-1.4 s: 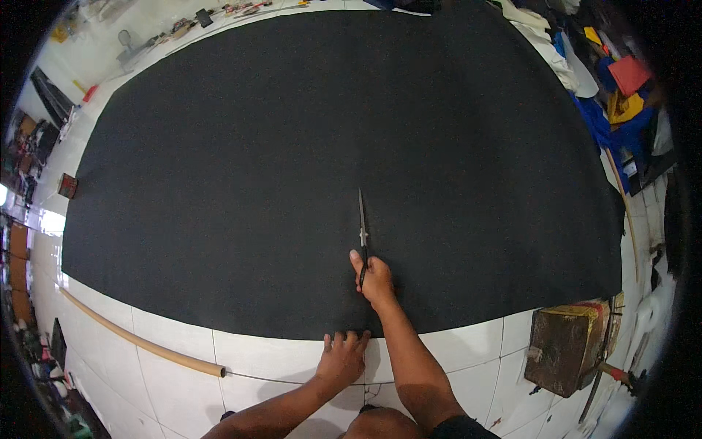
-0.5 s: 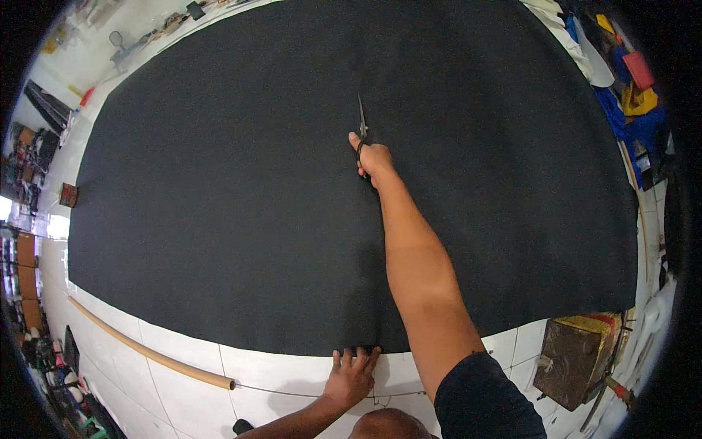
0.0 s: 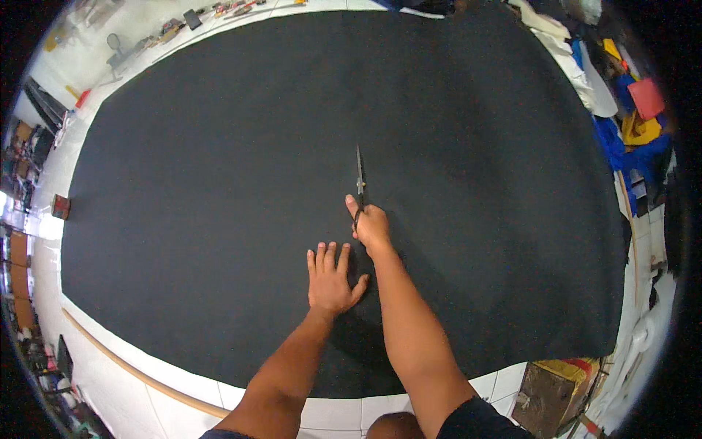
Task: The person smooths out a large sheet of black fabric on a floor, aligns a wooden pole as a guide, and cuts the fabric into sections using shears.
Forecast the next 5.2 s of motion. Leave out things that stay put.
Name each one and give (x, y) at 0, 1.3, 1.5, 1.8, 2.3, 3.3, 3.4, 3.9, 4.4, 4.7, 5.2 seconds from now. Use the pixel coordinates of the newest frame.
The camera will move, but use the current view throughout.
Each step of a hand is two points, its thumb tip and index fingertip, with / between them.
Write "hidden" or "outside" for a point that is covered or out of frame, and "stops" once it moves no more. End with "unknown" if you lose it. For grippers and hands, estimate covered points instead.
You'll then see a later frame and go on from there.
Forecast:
black-handled shears: (361, 188) (368, 112) (358, 110) (363, 110) (359, 59) (382, 29) (413, 63) (467, 212) (484, 392) (480, 432) (458, 410)
left hand: (365, 276)/(347, 244) (346, 192)/(333, 178) (334, 98)/(322, 84) (338, 107)/(326, 90) (341, 117)/(328, 101) (345, 121)/(331, 106) (344, 118)/(330, 103) (326, 91)/(315, 81) (154, 365)/(150, 364) (194, 435)/(186, 434) outside/(165, 426)
right hand: (351, 197)/(358, 222) (356, 117)/(366, 136) (349, 116)/(359, 135) (352, 120)/(359, 139) (351, 62)/(361, 77) (369, 36)/(374, 45) (398, 76)/(410, 82) (447, 233)/(476, 228) (462, 416)/(474, 402) (444, 431)/(448, 422) (415, 438)/(433, 426)

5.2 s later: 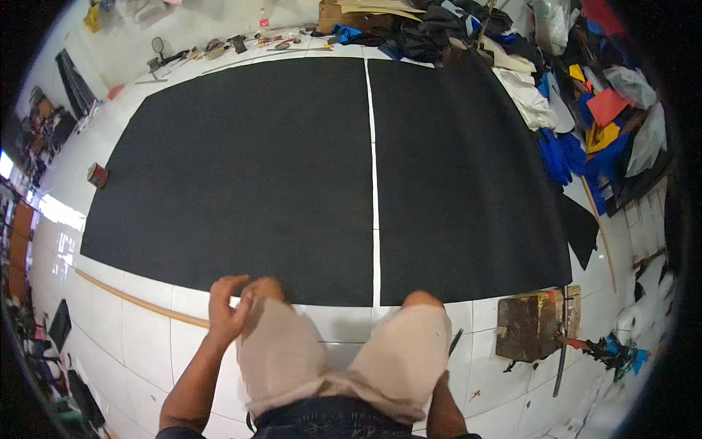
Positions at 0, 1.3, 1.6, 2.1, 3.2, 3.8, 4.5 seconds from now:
large black fabric sheet: (466, 181) (508, 58) (475, 22) (472, 35) (227, 0) (112, 29) (73, 56)
left hand: (249, 297)/(245, 280) (581, 147)/(539, 147) (569, 159)/(553, 149) (142, 349)/(153, 348) (39, 264)/(43, 271) (51, 129)/(53, 130) (74, 124)/(78, 121)
right hand: (421, 370)/(435, 363) (578, 205)/(559, 218) (544, 123)/(549, 138) (551, 112)/(557, 121) (203, 67)/(219, 78) (91, 105)/(90, 118) (56, 113)/(54, 120)

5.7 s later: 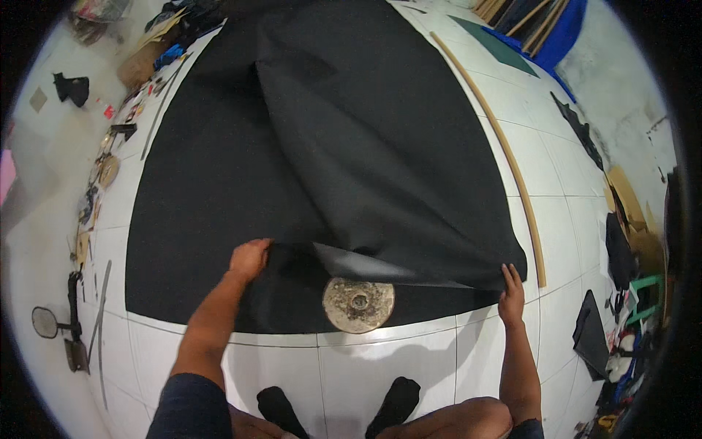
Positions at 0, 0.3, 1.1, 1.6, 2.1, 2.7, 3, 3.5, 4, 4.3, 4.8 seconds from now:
large black fabric sheet: (367, 148) (316, 140) (252, 158) (284, 164) (330, 162) (309, 172) (316, 178) (354, 199) (378, 197) stops
red tin can: (359, 301) (359, 301) (359, 301) (359, 301) (358, 305) (360, 370) (375, 377) stops
left hand: (264, 255)/(270, 237) (214, 273)/(217, 264) (176, 331)/(174, 324) (177, 320)/(172, 315) (217, 282)/(222, 285) (190, 289)/(182, 289) (182, 307)/(180, 311) (211, 287)/(213, 291) (197, 291)/(200, 290) (196, 315)/(193, 308) (197, 312)/(196, 318)
right hand: (511, 289)/(509, 266) (497, 281)/(498, 262) (520, 279)/(518, 264) (408, 309)/(420, 296) (353, 325)/(360, 310) (358, 391)/(367, 368) (417, 365)/(428, 354) (485, 277)/(482, 282) (482, 280)/(481, 289) (478, 296)/(476, 305) (479, 301)/(476, 309)

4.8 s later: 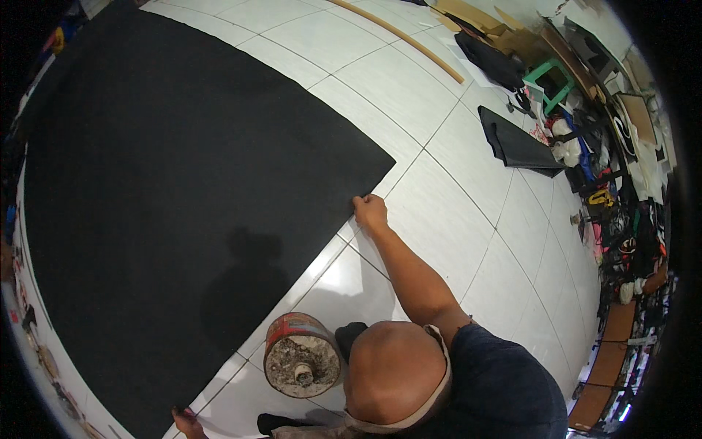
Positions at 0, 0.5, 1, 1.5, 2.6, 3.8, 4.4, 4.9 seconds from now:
large black fabric sheet: (181, 192) (182, 193) (188, 192) (199, 224) (167, 273) (164, 243) (172, 233) (180, 233)
left hand: (173, 405)/(177, 410) (172, 406)/(175, 407) (174, 410)/(177, 407) (174, 410)/(177, 408) (178, 401)/(183, 404) (182, 417)/(183, 413) (183, 427)/(190, 429) (182, 426)/(189, 426)
right hand: (356, 199)/(360, 207) (354, 198)/(359, 208) (384, 154)/(389, 153) (387, 152)/(393, 152) (309, 269)/(297, 263) (313, 223)/(312, 209) (364, 147)/(368, 145) (368, 144)/(374, 143)

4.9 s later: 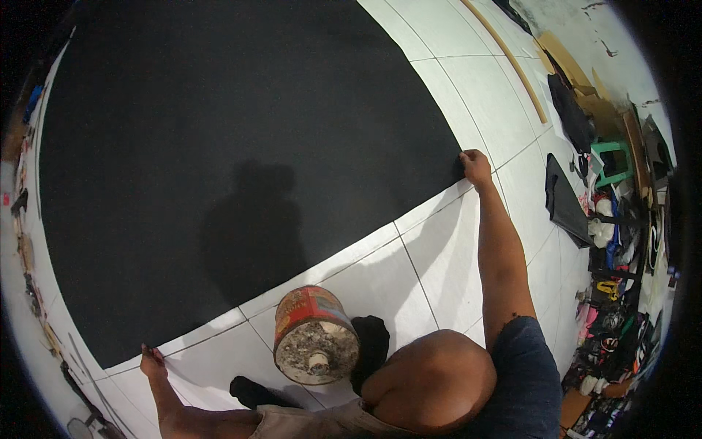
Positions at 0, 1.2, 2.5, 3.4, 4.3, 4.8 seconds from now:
large black fabric sheet: (230, 148) (236, 140) (159, 62) stops
red tin can: (315, 336) (315, 336) (315, 336) (232, 254) (231, 244) (231, 244)
left hand: (140, 344)/(146, 347) (140, 344)/(146, 347) (199, 330)/(186, 310) (210, 324)/(193, 290) outside/(153, 428) unknown
right hand: (458, 153)/(462, 154) (459, 147)/(461, 144) (337, 344)/(323, 320) (233, 257)/(253, 244) (533, 372)/(533, 375) (606, 73)/(603, 83)

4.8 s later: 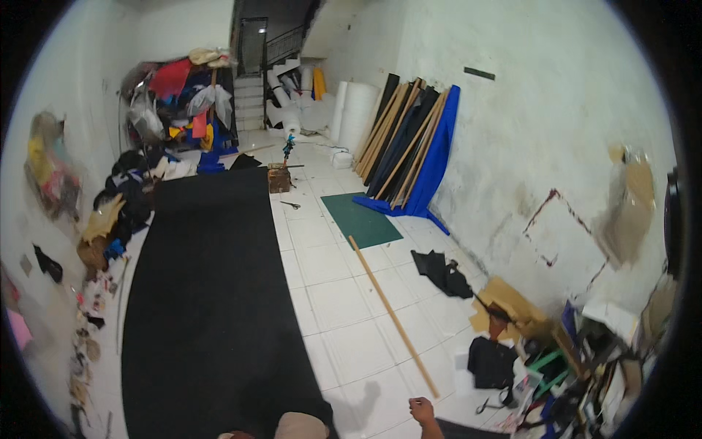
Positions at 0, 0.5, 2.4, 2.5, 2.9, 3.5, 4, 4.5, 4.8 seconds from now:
left hand: (254, 425)/(254, 424) (315, 308)/(307, 307) (334, 186)/(334, 191) (335, 186)/(336, 190) (352, 174)/(355, 174) (298, 250)/(289, 253) (294, 253)/(286, 259) (360, 263)/(372, 266) (358, 269)/(361, 271)
right hand: (413, 403)/(415, 406) (432, 318)/(433, 324) (321, 172)/(321, 174) (321, 172)/(321, 174) (329, 157)/(331, 161) (280, 223)/(275, 225) (281, 226)/(276, 228) (278, 218)/(275, 219) (275, 217)/(272, 219)

